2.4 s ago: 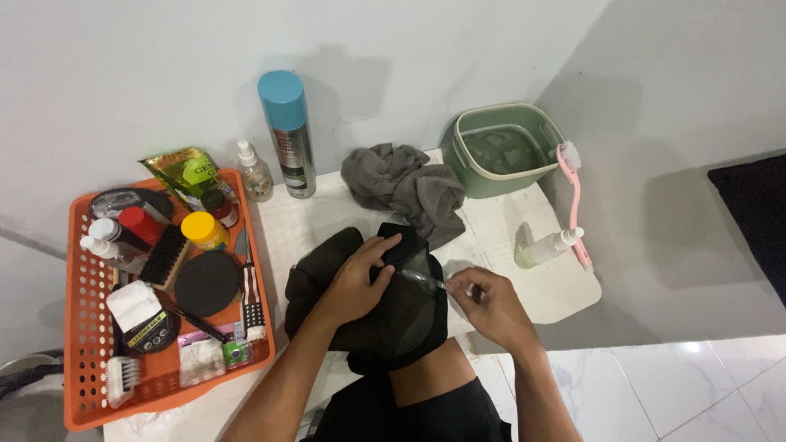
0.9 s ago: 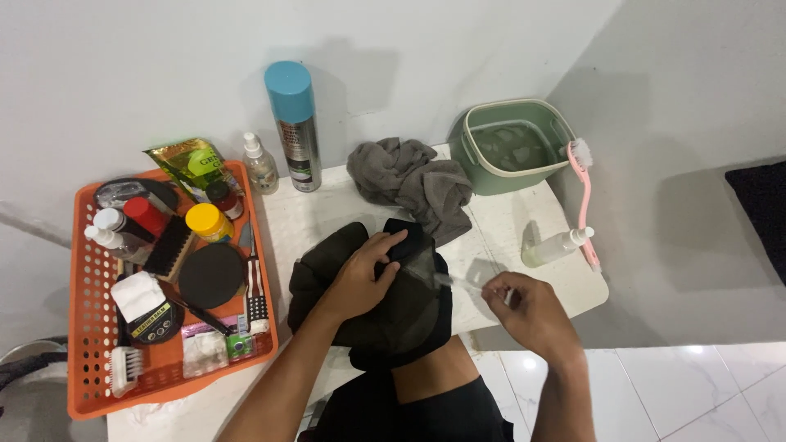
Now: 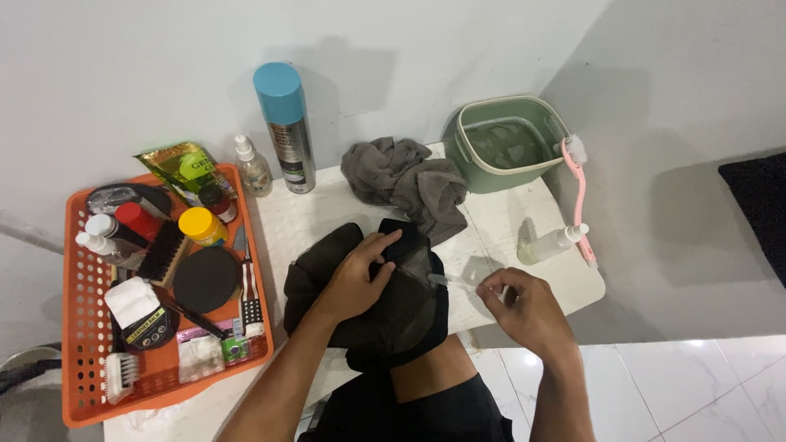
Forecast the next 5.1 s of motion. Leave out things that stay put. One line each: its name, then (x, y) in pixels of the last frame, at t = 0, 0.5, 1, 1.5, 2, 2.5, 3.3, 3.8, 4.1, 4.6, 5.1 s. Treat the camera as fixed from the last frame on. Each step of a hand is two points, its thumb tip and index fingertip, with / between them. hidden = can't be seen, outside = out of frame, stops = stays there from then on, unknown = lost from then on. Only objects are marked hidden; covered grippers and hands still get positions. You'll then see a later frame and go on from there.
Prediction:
clear toothbrush: (467, 286) (457, 292) (455, 283) (506, 142) (493, 186) (477, 238) (431, 279) (439, 271) (442, 268) (450, 263) (442, 272)
right hand: (487, 297)/(484, 296) (475, 302)/(472, 300) (480, 292)/(473, 290) (514, 147)/(514, 143) (506, 145)/(512, 144) (481, 244)/(479, 243) (445, 283)/(442, 282) (453, 278)/(449, 276) (456, 274)/(452, 275) (462, 271)/(459, 269) (457, 278)/(451, 278)

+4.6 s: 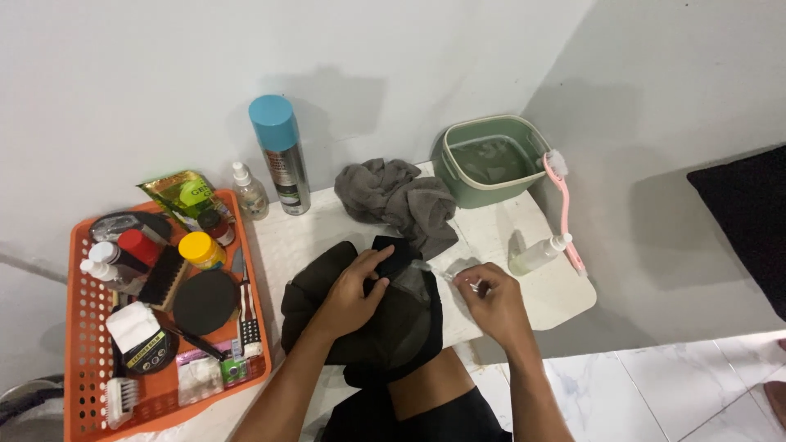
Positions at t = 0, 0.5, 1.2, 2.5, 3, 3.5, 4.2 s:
clear toothbrush: (447, 276) (439, 286) (455, 276) hidden hidden (464, 269) (448, 291)
black helmet liner: (364, 311) (364, 311) (364, 310) (375, 309) (379, 305) (374, 312) (366, 310)
right hand: (459, 283)/(456, 282) (454, 291)/(448, 290) (462, 281)/(460, 280) (469, 299)/(464, 292) (475, 272)/(479, 273) (483, 280)/(487, 277) (457, 299)/(453, 292)

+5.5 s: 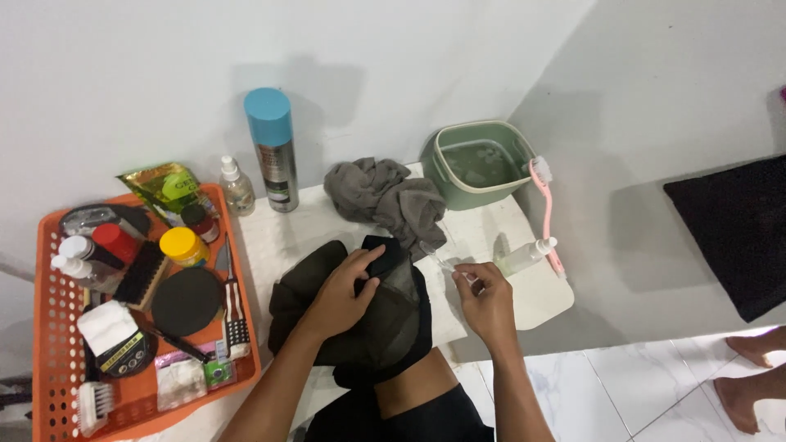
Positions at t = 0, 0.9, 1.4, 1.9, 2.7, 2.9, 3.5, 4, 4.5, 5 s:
clear toothbrush: (452, 270) (467, 159) (482, 201) (441, 285) (419, 290) (436, 303) (421, 300) (452, 307) (458, 282) (476, 174)
right hand: (458, 277)/(455, 272) (477, 160)/(477, 162) (488, 214)/(485, 203) (454, 290)/(442, 283) (436, 299)/(424, 293) (456, 312)/(448, 312) (443, 310)/(431, 305) (471, 318)/(466, 313) (473, 296)/(468, 290) (487, 182)/(481, 176)

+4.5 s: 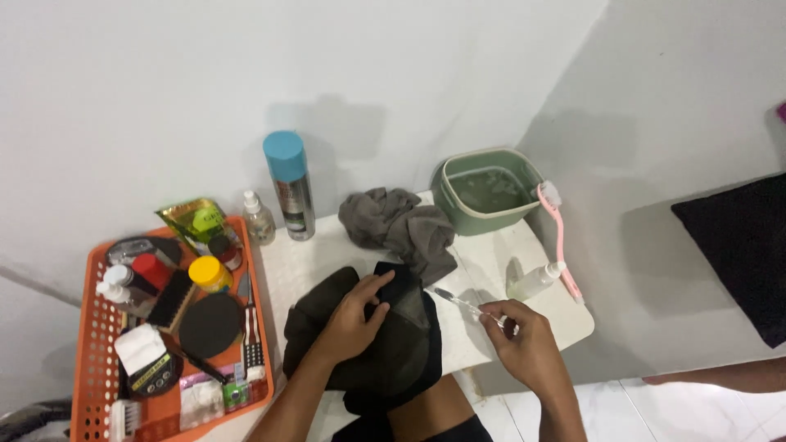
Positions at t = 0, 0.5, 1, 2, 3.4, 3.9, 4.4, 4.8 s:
clear toothbrush: (470, 308) (483, 202) (484, 209) (487, 225) (483, 244) stops
grey cloth: (400, 228) (400, 228) (400, 228) (400, 228) (397, 228) (394, 244) (396, 238) (393, 245)
left hand: (385, 310)/(392, 274) (384, 309)/(390, 274) (383, 304)/(393, 272) (381, 303)/(392, 270) (381, 301)/(385, 263) (371, 299)/(376, 259) stops
right hand: (486, 322)/(481, 316) (495, 210)/(489, 204) (487, 196)/(487, 194) (488, 240)/(490, 224) (417, 266)/(432, 244) (417, 316)/(396, 311) (400, 306)/(406, 278) (396, 303)/(392, 304)

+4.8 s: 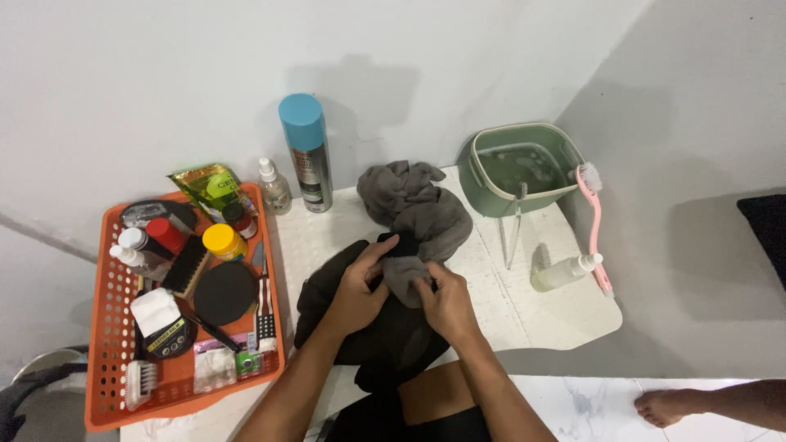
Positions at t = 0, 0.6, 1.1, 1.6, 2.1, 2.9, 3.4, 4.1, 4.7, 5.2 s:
right hand: (418, 280)/(414, 281) (441, 264)/(436, 258) (425, 290)/(414, 265) (425, 282)/(409, 280) (430, 282)/(412, 273) (429, 280)/(412, 274) (447, 274)/(437, 270) (451, 270)/(439, 274) (439, 281)/(451, 301) (417, 280)/(417, 278)

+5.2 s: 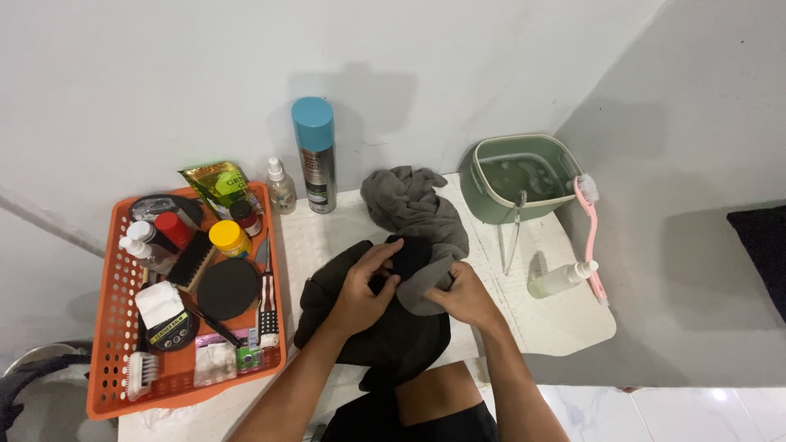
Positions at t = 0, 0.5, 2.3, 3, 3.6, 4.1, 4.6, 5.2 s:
grey cloth: (421, 225) (419, 223) (422, 231) (425, 227) (426, 229) (436, 236) (422, 228) (420, 221)
left hand: (395, 275)/(402, 239) (394, 274)/(402, 238) (386, 277)/(390, 240) (391, 275)/(393, 236) (390, 274)/(388, 238) (389, 275)/(389, 237) (387, 275)/(386, 238) (394, 275)/(397, 236)
right hand: (418, 285)/(418, 284) (426, 279)/(421, 287) (417, 433)/(442, 433) (451, 291)/(462, 285) (475, 277)/(490, 283) (489, 258)/(456, 265) (460, 258)/(449, 265) (422, 274)/(423, 294)

